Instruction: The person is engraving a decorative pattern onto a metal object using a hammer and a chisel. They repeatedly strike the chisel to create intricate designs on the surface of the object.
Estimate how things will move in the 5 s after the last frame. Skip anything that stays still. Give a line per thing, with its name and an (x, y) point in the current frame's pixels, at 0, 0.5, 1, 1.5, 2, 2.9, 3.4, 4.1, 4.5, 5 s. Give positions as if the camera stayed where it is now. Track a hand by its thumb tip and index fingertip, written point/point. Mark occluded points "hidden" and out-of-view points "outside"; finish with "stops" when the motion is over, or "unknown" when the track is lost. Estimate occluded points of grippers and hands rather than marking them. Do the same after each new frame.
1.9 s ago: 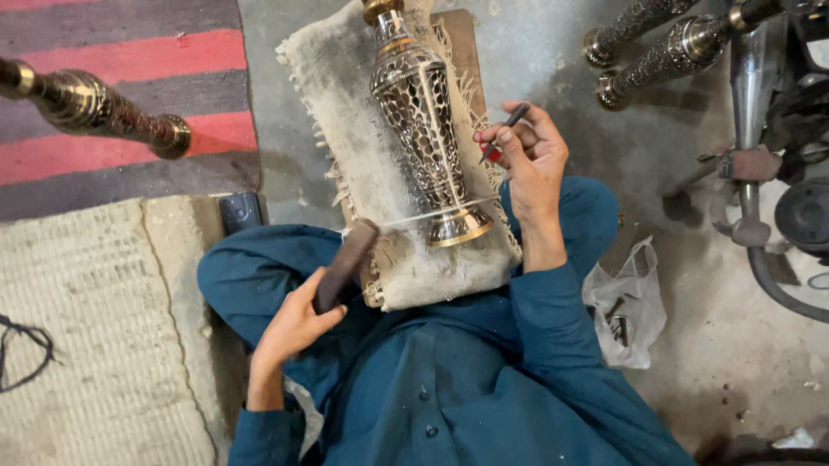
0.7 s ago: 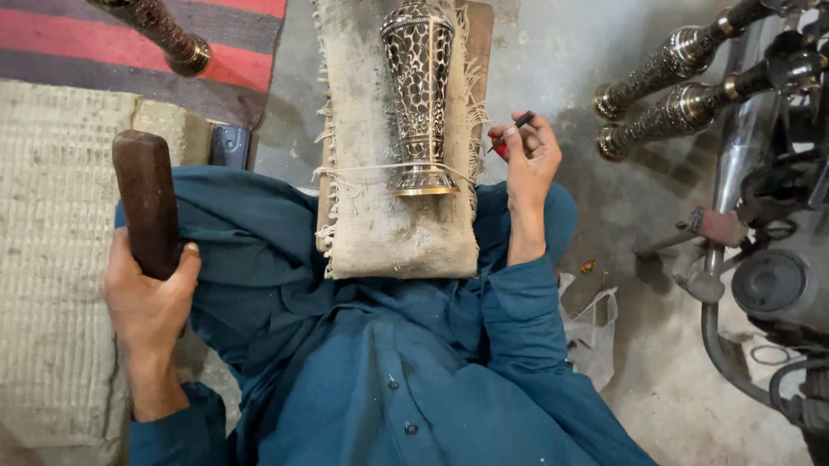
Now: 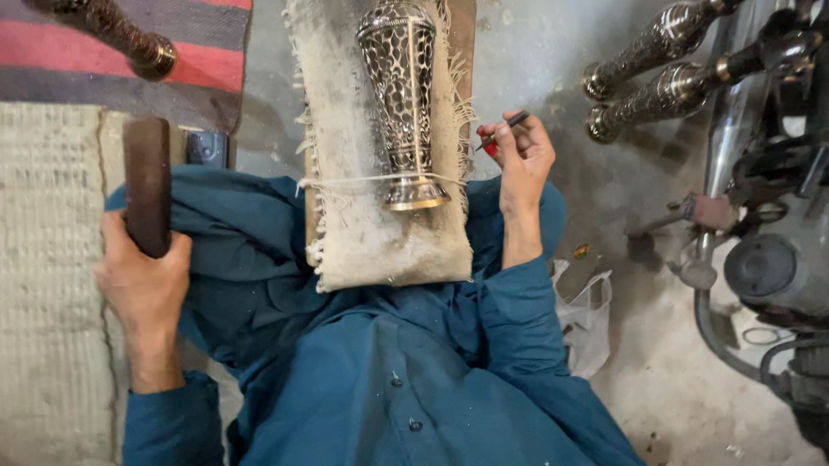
dark wooden mallet stick: (149, 210) (178, 175) (309, 35) outside outside outside outside outside outside outside
small metal chisel with red band: (501, 131) (446, 38) (427, 33) (425, 38) (420, 36) (419, 35) (419, 37) (421, 24) (417, 25) (434, 26)
left hand: (174, 232)/(139, 216) (209, 202)/(182, 176) (299, 83)/(289, 14) outside outside outside outside outside outside (300, 42)/outside
right hand: (501, 116)/(506, 104) (442, 43)/(449, 12) (417, 43)/(425, 13) (417, 43)/(427, 13) (414, 46)/(422, 13) (413, 48)/(418, 13) (416, 47)/(420, 8) (417, 35)/outside (413, 38)/(419, 2) (431, 34)/(432, 4)

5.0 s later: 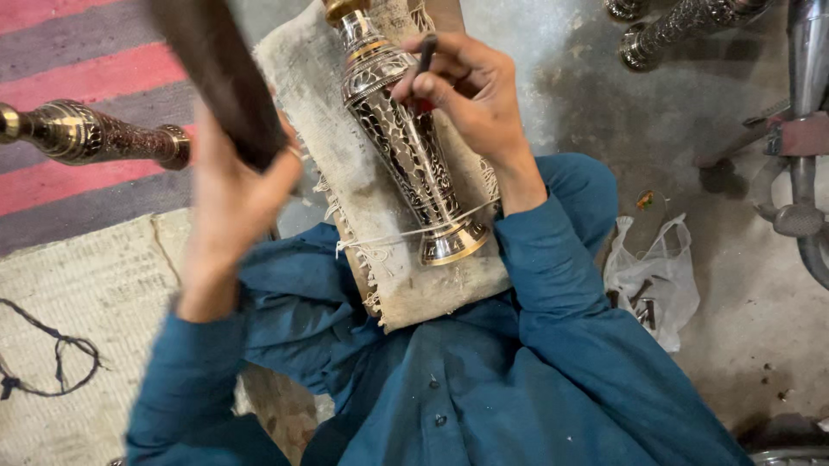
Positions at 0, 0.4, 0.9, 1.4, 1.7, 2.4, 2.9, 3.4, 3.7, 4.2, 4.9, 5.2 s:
dark wooden mallet stick: (236, 97) (262, 117) (253, 53) (252, 34) (263, 45) (267, 146) (281, 94) (284, 77) (276, 71) (287, 73) (281, 58) (271, 55)
small metal chisel with red band: (421, 67) (409, 64) (405, 65) (400, 62) (394, 67) (409, 81) stops
left hand: (292, 141)/(254, 78) (306, 164)/(274, 122) (252, 91)/(230, 35) (238, 73)/(234, 27) (243, 78)/(243, 9) (332, 176)/(292, 138) (279, 145)/(255, 67) (264, 116)/(277, 22) (260, 110)/(265, 21) (269, 106)/(271, 15) (267, 97)/(272, 9) (261, 85)/(268, 5)
right hand: (421, 79)/(412, 43) (407, 74)/(403, 39) (404, 75)/(399, 38) (398, 78)/(396, 44) (395, 78)/(390, 41) (409, 93)/(399, 52) stops

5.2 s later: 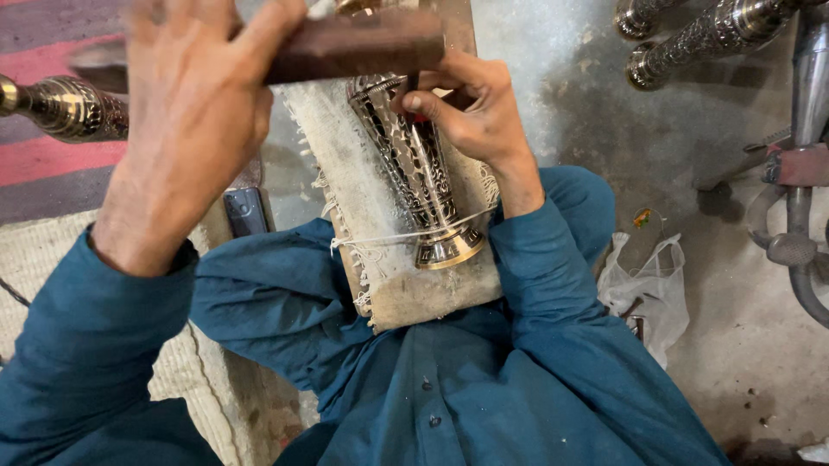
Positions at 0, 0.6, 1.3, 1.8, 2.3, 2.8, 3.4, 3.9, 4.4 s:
dark wooden mallet stick: (275, 54) (287, 46) (272, 40) (269, 63) (278, 93) (315, 82) (310, 68) (314, 60) (308, 52)
small metal chisel with red band: (412, 88) (410, 76) (405, 79) (430, 67) (413, 97) stops
left hand: (263, 83)/(275, 5) (273, 93)/outside (255, 88)/outside (264, 110)/(239, 20) (289, 152)/(260, 91) (293, 123)/(310, 25) (284, 104)/(307, 19) (276, 91)/(306, 12) (282, 92)/(316, 11)
right hand: (413, 100)/(405, 61) (412, 90)/(408, 52) (402, 93)/(398, 62) (421, 82)/(412, 54) (411, 110)/(404, 75) (410, 110)/(405, 82) stops

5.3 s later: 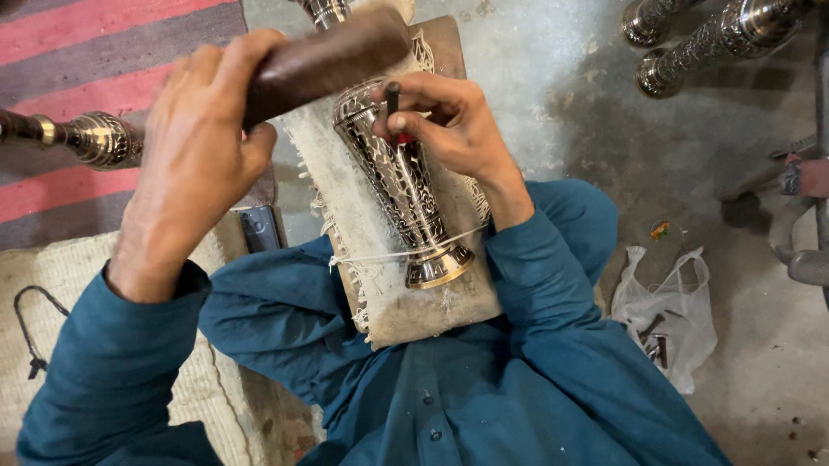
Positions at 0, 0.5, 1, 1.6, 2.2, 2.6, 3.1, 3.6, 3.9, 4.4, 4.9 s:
dark wooden mallet stick: (272, 85) (263, 94) (255, 103) (318, 267) (300, 285) (300, 285) (316, 272) (265, 192) (235, 175) (238, 176) (223, 162)
small metal chisel with red band: (392, 111) (389, 114) (396, 112) (458, 74) (484, 68) (426, 132) (371, 144) stops
left hand: (262, 125)/(271, 44) (246, 120)/(267, 41) (235, 139)/(259, 66) (325, 285)/(312, 237) (476, 272)/(490, 257) (454, 289)/(461, 277) (327, 290)/(314, 255) (290, 231)/(258, 188) (254, 197)/(219, 139) (254, 198)/(229, 132) (247, 189)/(215, 129)
right hand: (393, 122)/(384, 104) (387, 128)/(379, 107) (405, 115)/(397, 95) (421, 69)/(440, 57) (467, 61)/(475, 48) (425, 137)/(420, 115) (373, 151)/(359, 126) (373, 153)/(363, 125) stops

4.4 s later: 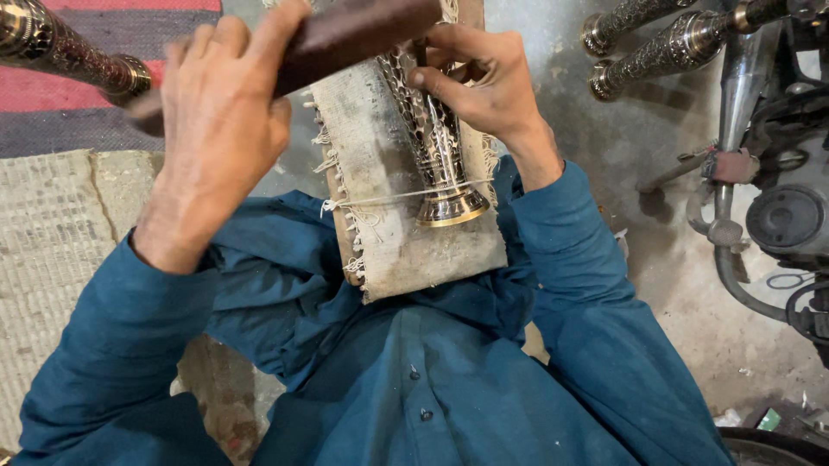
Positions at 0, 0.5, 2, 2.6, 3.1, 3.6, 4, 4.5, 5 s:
dark wooden mallet stick: (298, 57) (287, 35) (302, 29) (300, 41) (295, 50) (272, 79) (328, 48) (342, 32) (304, 36)
small metal chisel with red band: (421, 65) (421, 64) (423, 54) (413, 55) (439, 51) (451, 80) (444, 81) stops
left hand: (284, 101)/(291, 6) (279, 88)/outside (285, 84)/outside (283, 88)/outside (273, 94)/(282, 11) (336, 137)/(302, 77) (306, 106)/(299, 23) (301, 68)/outside (293, 53)/outside
right hand: (417, 75)/(418, 43) (417, 77)/(415, 43) (423, 63)/(411, 29) (415, 64)/(410, 39) (440, 47)/(433, 20) (446, 83)/(449, 56) (439, 87)/(443, 57) stops

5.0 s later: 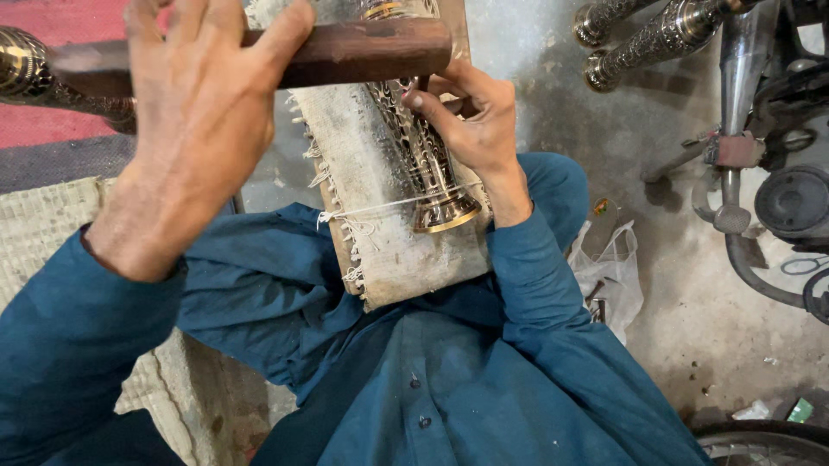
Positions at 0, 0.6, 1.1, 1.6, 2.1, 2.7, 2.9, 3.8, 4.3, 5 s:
dark wooden mallet stick: (272, 58) (295, 54) (284, 43) (300, 33) (293, 38) (278, 21) (285, 44) (297, 90) (287, 67) (306, 59)
small metal chisel with red band: (421, 91) (420, 87) (419, 88) (421, 84) (419, 76) (417, 77) (420, 75) (430, 107) stops
left hand: (268, 73)/(297, 7) (259, 74)/(290, 7) (259, 70)/outside (267, 73)/outside (288, 86)/outside (264, 65)/outside (261, 65)/outside (294, 149)/(268, 80) (251, 87)/(290, 23) (249, 81)/(290, 33)
right hand: (416, 96)/(420, 63) (416, 96)/(416, 65) (417, 96)/(417, 62) (417, 92)/(416, 53) (413, 83)/(411, 44) (414, 87)/(415, 53) (420, 81)/(423, 45) (424, 112)/(433, 86) stops

